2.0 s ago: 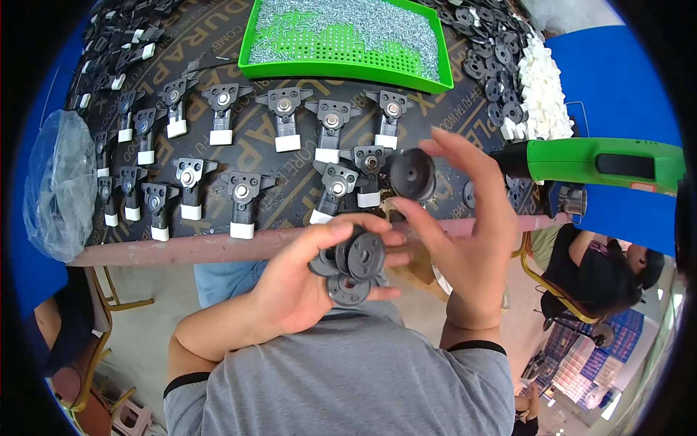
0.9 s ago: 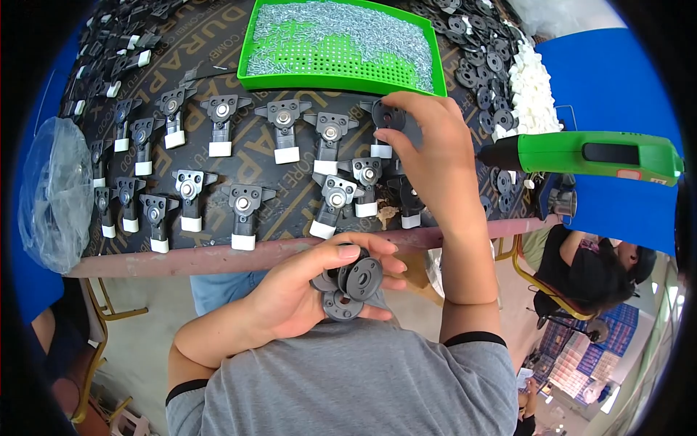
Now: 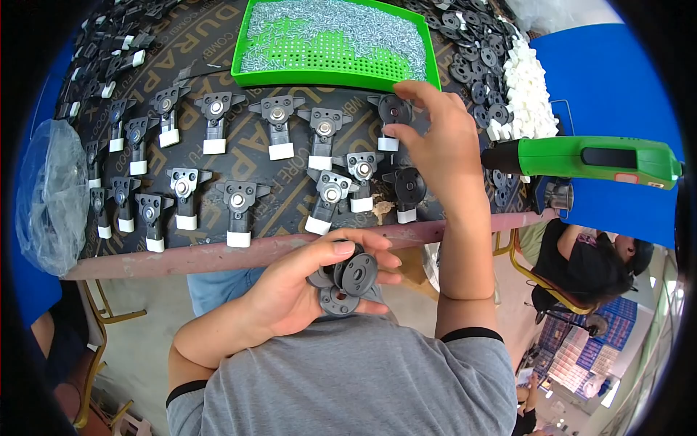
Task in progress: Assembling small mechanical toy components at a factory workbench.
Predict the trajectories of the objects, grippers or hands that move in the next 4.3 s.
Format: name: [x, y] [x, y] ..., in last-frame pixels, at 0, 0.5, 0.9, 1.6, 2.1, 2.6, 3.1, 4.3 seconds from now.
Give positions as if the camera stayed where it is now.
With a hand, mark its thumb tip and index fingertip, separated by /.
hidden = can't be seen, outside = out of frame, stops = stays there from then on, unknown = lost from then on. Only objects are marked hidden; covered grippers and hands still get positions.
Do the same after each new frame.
black plastic disc: hidden [340, 247] [336, 243] [417, 224] [366, 169] [376, 152] stops
black plastic disc: hidden hidden hidden [360, 245] [364, 278] [364, 275] [341, 241] [327, 100]
handful of black discs: [333, 269] [321, 255] [317, 254] [338, 273] [339, 291] [339, 289] [319, 269] [294, 246]
right hand: [392, 126]/[400, 91] [397, 143]/[418, 102] [350, 283]/[346, 222] [399, 258]/[409, 206] [375, 194]/[368, 149] [384, 176]/[380, 132] [347, 276]/[343, 214] [352, 116]/[356, 78]

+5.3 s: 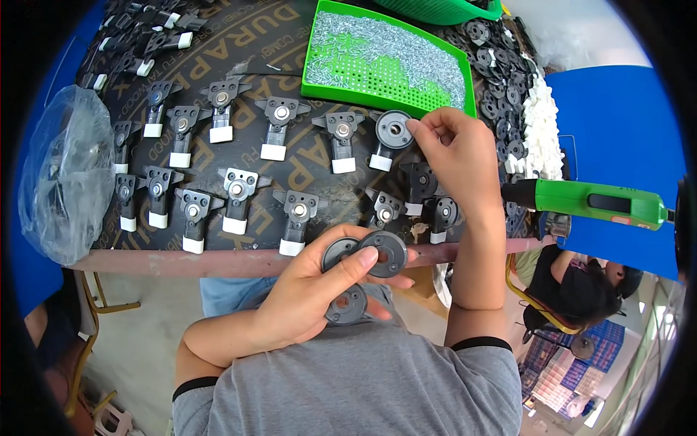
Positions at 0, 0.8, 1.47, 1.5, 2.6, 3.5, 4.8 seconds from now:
black plastic disc: hidden [386, 254] [390, 251] [390, 252] [398, 252] [415, 229] [385, 210]
handful of black discs: hidden [360, 270] [364, 267] [365, 268] [349, 284] [366, 296] [302, 273]
right hand: [409, 125]/[421, 131] [390, 150]/[407, 116] [401, 149]/[401, 130] [402, 148]/[401, 131] [403, 287]/[410, 226] [400, 255]/[418, 212] [372, 235]/[389, 190]

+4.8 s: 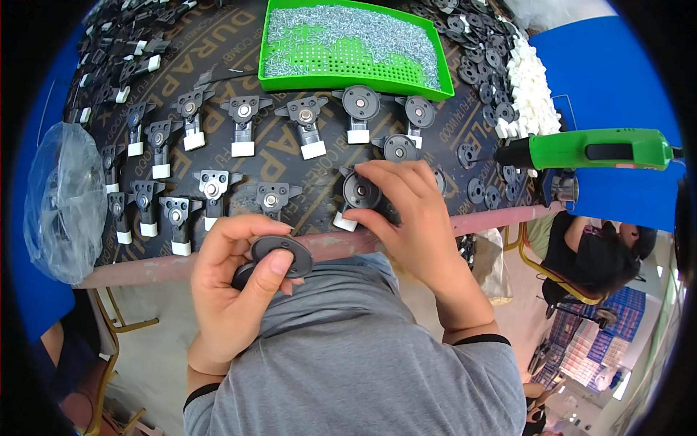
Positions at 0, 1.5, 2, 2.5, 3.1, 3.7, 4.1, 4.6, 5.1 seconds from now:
black plastic disc: [281, 256] [303, 162] [309, 116] stops
black plastic disc: [245, 277] [227, 239] [203, 227] [220, 203] [274, 260] [276, 204] [278, 203] [283, 196] [281, 187]
left hand: [283, 255]/[274, 223] [272, 226]/[242, 150] [168, 174]/[202, 145] [176, 157]/[220, 132] [284, 270]/[268, 274] [282, 267]/[257, 234] [282, 254]/[263, 228] [283, 245]/[267, 220] [269, 239]/[255, 212]
right hand: [355, 218]/[364, 169] [326, 186]/[295, 134] [321, 142]/[310, 95] [275, 250]/[242, 179] [292, 283]/[274, 236] [293, 234]/[272, 181] [295, 229]/[271, 178] [302, 220]/[276, 173] [542, 196]/[531, 202]

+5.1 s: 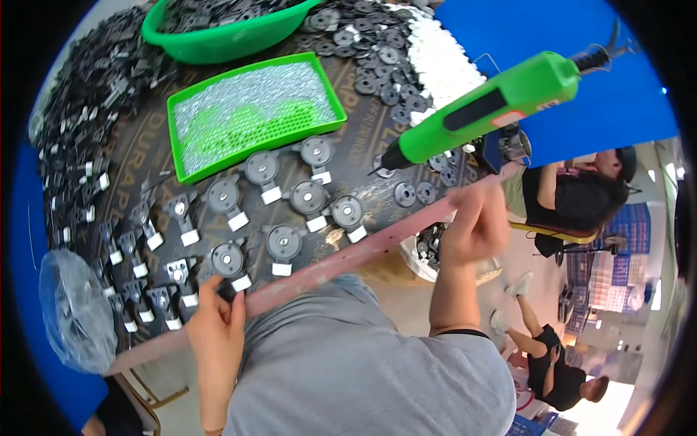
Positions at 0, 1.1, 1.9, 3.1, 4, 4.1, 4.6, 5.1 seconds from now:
black plastic disc: hidden [446, 179] [452, 172] [440, 184] [433, 188] [429, 188] [392, 245] [202, 234]
black plastic disc: hidden hidden hidden hidden hidden hidden [332, 302] [227, 317]
black plastic disc: hidden hidden hidden hidden hidden hidden [330, 328] [237, 342]
left hand: [238, 298]/[220, 280] [397, 293]/[405, 246] [417, 187]/[406, 158] [402, 170]/[408, 148] [396, 262]/[397, 260] [386, 273]/[388, 271] [331, 302]/[344, 290] [228, 315]/[202, 281]
right hand: [457, 184]/[450, 193] [439, 188]/[456, 176] [447, 185]/[457, 169] [445, 190]/[447, 174] [435, 200]/[446, 176] [427, 199]/[438, 176] [395, 243]/[399, 221] [207, 223]/[206, 210]

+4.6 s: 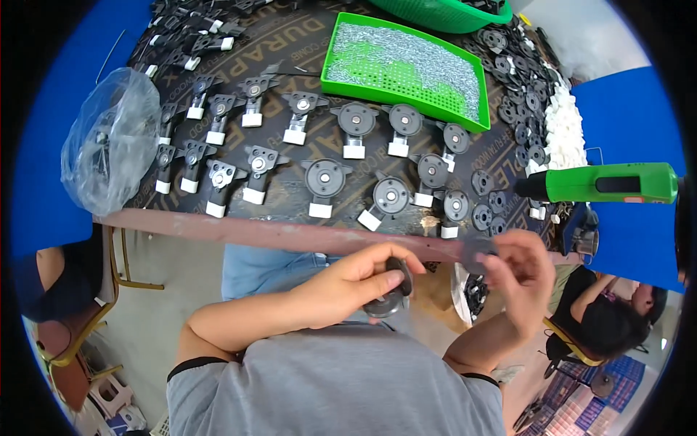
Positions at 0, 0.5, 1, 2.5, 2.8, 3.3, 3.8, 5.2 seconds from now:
black plastic disc: [477, 255] [315, 137] [271, 148] [304, 109] stops
black plastic disc: [399, 277] [280, 230] [257, 197] [253, 181] [237, 163] [236, 164] [238, 156] [222, 166]
black plastic disc: [381, 302] [279, 263] [255, 223] [236, 227] [224, 213] [223, 212] [226, 206] [212, 215]
left hand: [399, 277]/[415, 272] [289, 230]/[282, 180] [265, 168]/[264, 193] [258, 197]/[252, 165] [234, 174]/[229, 151] [230, 174]/[226, 150] [234, 163]/[230, 142] [220, 175]/[216, 150]
right hand: [481, 254]/[494, 236] [329, 128]/[333, 117] [297, 159]/[274, 113] [330, 122]/[298, 91] stops

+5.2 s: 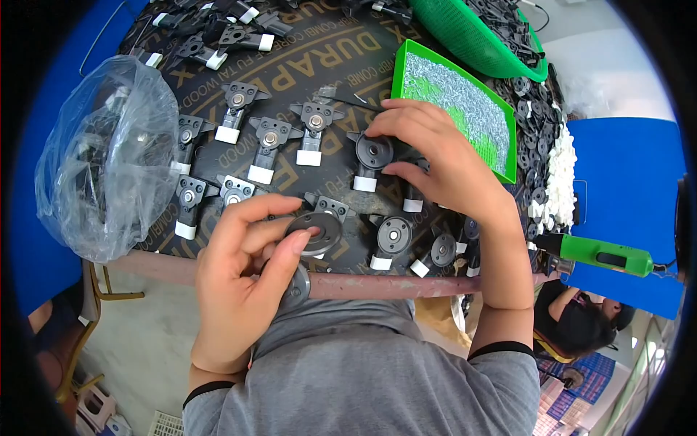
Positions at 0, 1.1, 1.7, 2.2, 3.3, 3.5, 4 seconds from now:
black plastic disc: [314, 233] [333, 286] [333, 215] [349, 213] stops
black plastic disc: [295, 286] [313, 322] [262, 310] [279, 279] [295, 255] [282, 230] [282, 225]
left hand: [299, 237]/[286, 201] [333, 297]/[324, 290] [270, 273]/[265, 257] [256, 234]/[268, 211] [261, 283]/[262, 260] [244, 267]/[237, 242] [255, 267]/[276, 229]
right hand: [397, 170]/[378, 130] [358, 303]/[339, 270] [342, 242]/[340, 193] [359, 241]/[356, 193] [290, 293]/[295, 268] [278, 254]/[276, 209] [287, 251]/[281, 199]

